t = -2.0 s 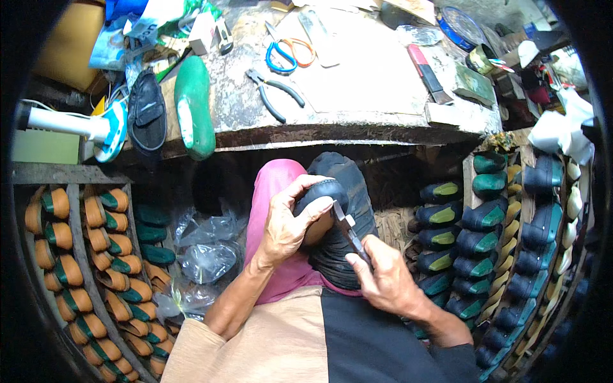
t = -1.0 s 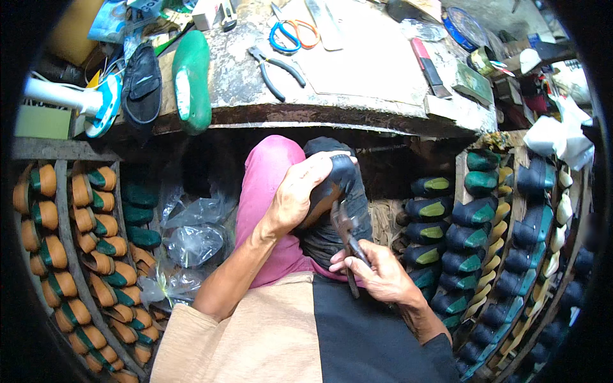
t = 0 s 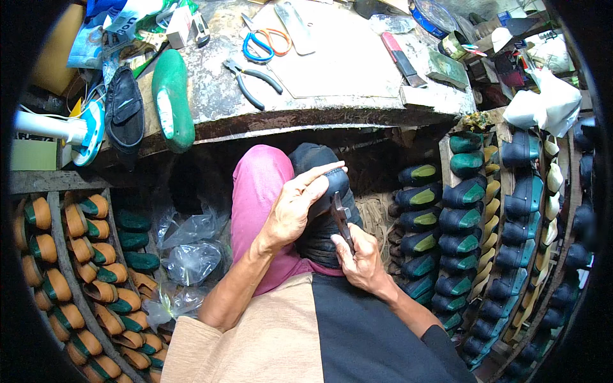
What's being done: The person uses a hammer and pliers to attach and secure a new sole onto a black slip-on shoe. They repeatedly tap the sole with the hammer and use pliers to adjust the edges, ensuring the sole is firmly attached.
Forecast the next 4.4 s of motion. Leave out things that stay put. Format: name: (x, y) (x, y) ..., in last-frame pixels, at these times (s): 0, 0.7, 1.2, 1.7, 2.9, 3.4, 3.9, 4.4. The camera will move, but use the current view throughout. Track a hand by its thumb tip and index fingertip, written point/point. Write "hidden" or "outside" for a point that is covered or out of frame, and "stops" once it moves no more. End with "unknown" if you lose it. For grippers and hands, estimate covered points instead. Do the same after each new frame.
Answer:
black loafer on a green last: (328, 191) (331, 193) (333, 202) (295, 207) (297, 187) (304, 192) stops
metal lasting pliers: (343, 224) (398, 203) (377, 183) (347, 199) (326, 84) (335, 119) (346, 151) (360, 159)
left hand: (325, 179)/(340, 167) (361, 195)/(354, 173) (352, 208)/(345, 182) (309, 210)/(304, 171) (309, 145)/(315, 132) (319, 149)/(323, 132) (315, 148)/(318, 131) (313, 150)/(314, 130)
right hand: (335, 237)/(342, 244) (389, 228)/(394, 239) (372, 205)/(392, 212) (344, 216)/(363, 222) (322, 108)/(329, 116) (323, 137)/(327, 143) (334, 184)/(346, 149) (335, 186)/(346, 139)

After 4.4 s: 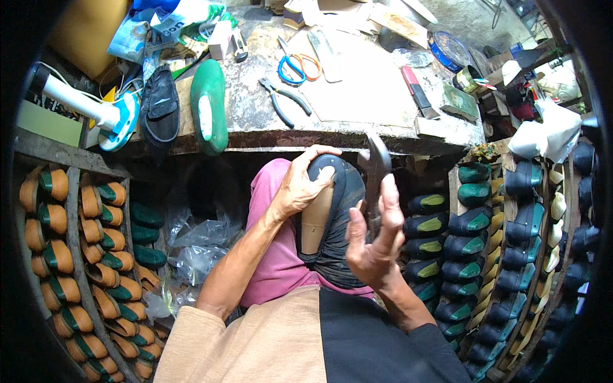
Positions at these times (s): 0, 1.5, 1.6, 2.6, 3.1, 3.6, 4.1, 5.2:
black loafer on a green last: (318, 208) (305, 226) (305, 227) (331, 211) (308, 215) (328, 219) (331, 230) (335, 223)
metal lasting pliers: (375, 182) (358, 281) (358, 281) (366, 270) (366, 267) (370, 264) (361, 241) (366, 222)
left hand: (333, 172)/(336, 154) (268, 206)/(310, 195) (272, 209)/(314, 198) (333, 234)/(315, 187) (304, 195)/(323, 198) (327, 230)/(320, 200) (327, 230)/(322, 200) (337, 231)/(322, 197)
right hand: (351, 204)/(365, 163) (360, 299)/(367, 285) (361, 298)/(367, 284) (368, 285)/(371, 279) (364, 277)/(370, 275) (367, 278)/(379, 287) (366, 254)/(359, 261) (368, 236)/(381, 235)

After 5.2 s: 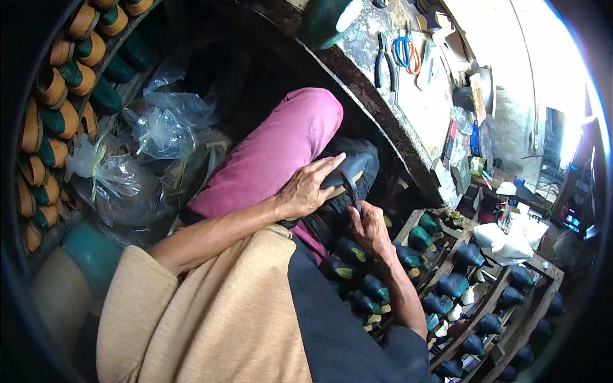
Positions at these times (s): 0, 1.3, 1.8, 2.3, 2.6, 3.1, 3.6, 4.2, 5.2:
black loafer on a green last: (335, 180) (329, 165) (321, 173) (313, 174) (316, 176) (323, 176) (333, 168) (328, 175) (315, 177)
metal lasting pliers: (354, 197) (347, 168) (371, 171) (428, 119) (428, 94) (450, 106) (361, 166) (357, 170) (338, 185)
left hand: (330, 188)/(343, 151) (325, 175)/(327, 132) (331, 163)/(331, 134) (323, 162)/(326, 135) (326, 163)/(329, 137) (331, 163)/(332, 137) (334, 173)/(341, 143) (333, 167)/(336, 139) (330, 170)/(325, 134)
right hand: (349, 210)/(358, 216) (355, 175)/(366, 168) (370, 185)/(372, 162) (412, 122)/(414, 120) (419, 98)/(420, 96) (439, 105)/(438, 102) (345, 163)/(342, 173) (347, 171)/(337, 181) (334, 187)/(328, 188)

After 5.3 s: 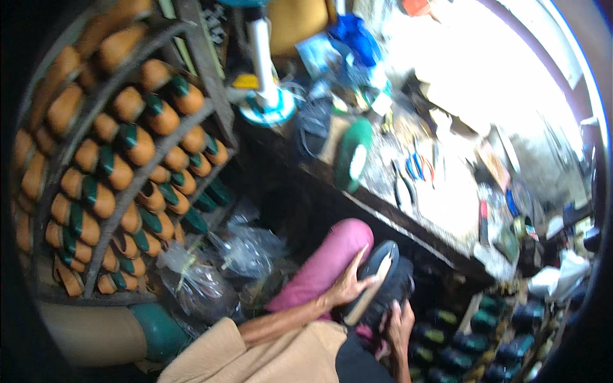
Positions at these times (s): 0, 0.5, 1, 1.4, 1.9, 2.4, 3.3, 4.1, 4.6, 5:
black loafer on a green last: (371, 282) (342, 281) (362, 262) (361, 263) (367, 269) (382, 276) (374, 274) (370, 271) stops
metal lasting pliers: (404, 299) (400, 318) (361, 293) (356, 280) (364, 291) (367, 298) (372, 288) (355, 293) (359, 296) (377, 288)
left hand: (377, 277)/(364, 242) (328, 280)/(344, 256) (355, 246)/(347, 238) (347, 262)/(344, 243) (344, 273)/(349, 253) (355, 273)/(368, 258) (351, 270)/(365, 255) (346, 274)/(352, 250) (362, 269)/(345, 253) (360, 270)/(349, 250)
right hand: (390, 304)/(390, 305) (391, 325)/(402, 319) (355, 304)/(345, 305) (352, 289)/(340, 294) (360, 301)/(360, 314) (356, 307)/(359, 309) (366, 300)/(370, 308) (349, 303)/(350, 307) (353, 308)/(358, 306) (367, 300)/(392, 278)

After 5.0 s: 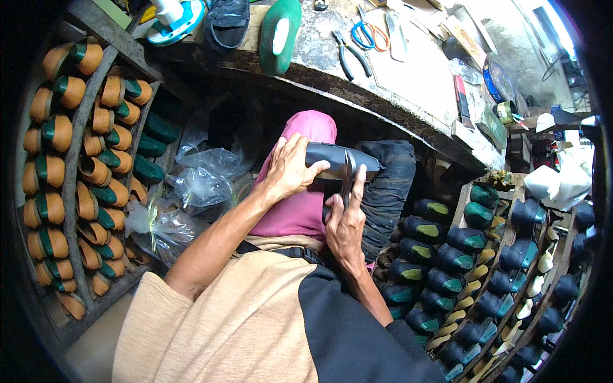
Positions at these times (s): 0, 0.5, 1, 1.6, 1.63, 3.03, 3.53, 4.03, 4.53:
black loafer on a green last: (333, 162) (334, 162) (334, 162) (331, 159) (331, 159) (331, 159) (337, 161) (318, 190) (335, 202)
metal lasting pliers: (347, 184) (420, 114) (420, 62) (347, 144) (347, 144) (347, 167) (410, 147) (446, 113) (444, 109)
left hand: (323, 165)/(305, 144) (323, 167)/(303, 144) (325, 166)/(304, 143) (327, 169)/(309, 147) (327, 169)/(309, 147) (318, 165)/(303, 143) (319, 168)/(321, 139) (377, 233)/(387, 202) (351, 215)/(341, 187)
right hand: (338, 200)/(361, 168) (401, 114)/(405, 109) (418, 74)/(421, 65) (335, 160)/(340, 167) (335, 159)/(340, 167) (332, 174)/(330, 182) (393, 156)/(394, 158) (435, 125)/(444, 121) (398, 154)/(396, 159)

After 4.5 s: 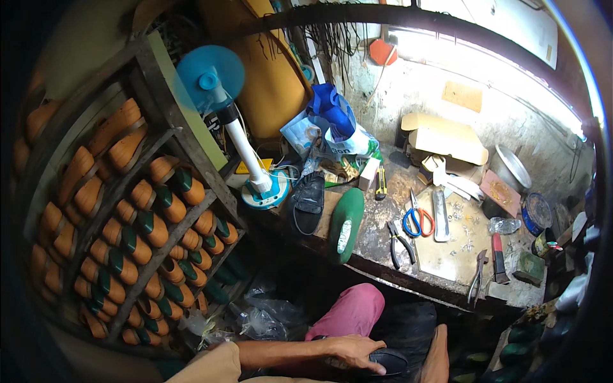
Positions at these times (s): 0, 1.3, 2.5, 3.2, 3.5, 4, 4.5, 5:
black loafer on a green last: (372, 360) (375, 347) (382, 352) (376, 342) (376, 343) (374, 345) (379, 345) (393, 340)
wooden-handled cobbler's hammer: hidden outside (443, 357) (449, 369) (421, 370) (412, 372) (414, 373) (443, 360)
left hand: (382, 371)/(380, 348) (374, 328)/(382, 336) (392, 351)/(384, 341) (375, 358)/(383, 328) (375, 359)/(386, 331) (358, 320)/(380, 330) (378, 340)/(386, 331) (400, 357)/(402, 317)
right hand: (447, 314)/(445, 318) outside (436, 360)/(442, 366) (442, 380)/(427, 381) (415, 372)/(417, 375) (410, 377)/(390, 381) (413, 377)/(391, 381) (435, 369)/(424, 374)

